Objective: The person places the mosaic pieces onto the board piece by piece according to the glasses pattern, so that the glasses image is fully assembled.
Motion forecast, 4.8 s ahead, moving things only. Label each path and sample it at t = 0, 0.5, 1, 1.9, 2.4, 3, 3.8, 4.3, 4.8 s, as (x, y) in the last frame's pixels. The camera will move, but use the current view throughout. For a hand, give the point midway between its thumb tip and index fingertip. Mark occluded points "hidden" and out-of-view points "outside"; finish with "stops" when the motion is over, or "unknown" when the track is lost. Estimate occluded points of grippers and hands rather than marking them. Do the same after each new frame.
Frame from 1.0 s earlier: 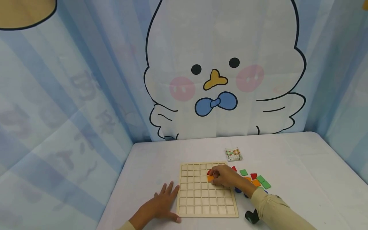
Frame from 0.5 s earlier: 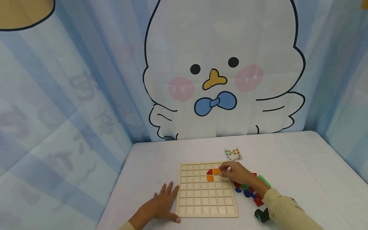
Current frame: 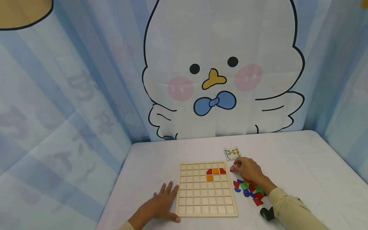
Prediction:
red quarter-circle tile: (232, 169) (232, 167) (231, 168) (226, 167) (220, 173) (213, 180) (211, 184) stops
right hand: (233, 167) (230, 168) (230, 169) (225, 167) (219, 174) (213, 180) (212, 184) stops

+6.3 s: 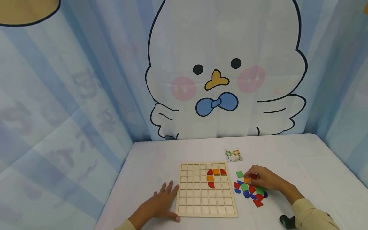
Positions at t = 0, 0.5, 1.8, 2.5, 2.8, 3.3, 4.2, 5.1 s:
orange square tile: (247, 180) (247, 180) (239, 181) (230, 183) (227, 181) (223, 182) (219, 185) (218, 184)
right hand: (245, 180) (245, 180) (235, 181) (229, 182) (226, 181) (222, 182) (219, 184) (218, 185)

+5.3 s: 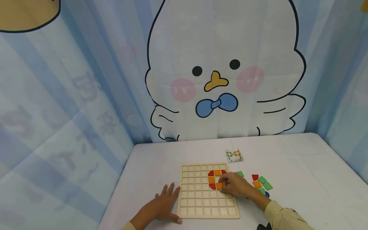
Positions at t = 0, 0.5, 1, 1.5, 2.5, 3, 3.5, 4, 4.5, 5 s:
red quarter-circle tile: (255, 177) (255, 177) (255, 177) (255, 177) (254, 176) (256, 175) (255, 175) (253, 174) (245, 175) (238, 179)
right hand: (219, 186) (219, 186) (220, 186) (220, 185) (253, 176) (255, 176) (252, 176) (248, 176) (241, 176) (235, 180)

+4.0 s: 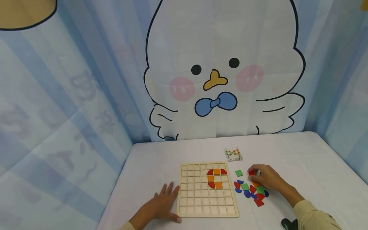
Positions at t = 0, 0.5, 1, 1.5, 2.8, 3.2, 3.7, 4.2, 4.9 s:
red quarter-circle tile: (252, 173) (244, 174) (238, 178) (234, 180) (229, 182) (228, 182) stops
right hand: (248, 175) (240, 175) (234, 179) (231, 180) (226, 183) stops

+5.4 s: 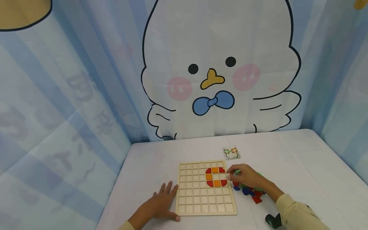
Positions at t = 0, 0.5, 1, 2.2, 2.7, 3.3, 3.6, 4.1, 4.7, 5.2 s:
orange square tile: hidden (254, 181) (254, 181) (253, 179) (250, 175) (243, 176) (238, 175) (234, 173) (228, 173) (224, 175)
right hand: (227, 175) (240, 170) (252, 180) (250, 179) (245, 177) (240, 177) (237, 176) (232, 174) (227, 173) (223, 174)

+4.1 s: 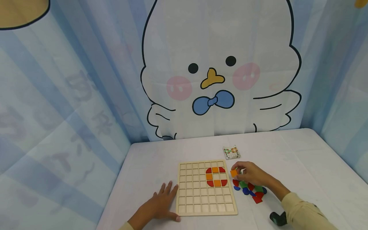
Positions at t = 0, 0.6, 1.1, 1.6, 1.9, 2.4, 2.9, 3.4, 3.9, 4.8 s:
orange square tile: (234, 173) (228, 173) (225, 175) stops
right hand: (232, 173) (227, 173) (223, 174) (223, 175) (223, 175) (222, 176) (223, 176) (223, 175) (231, 182) (234, 188)

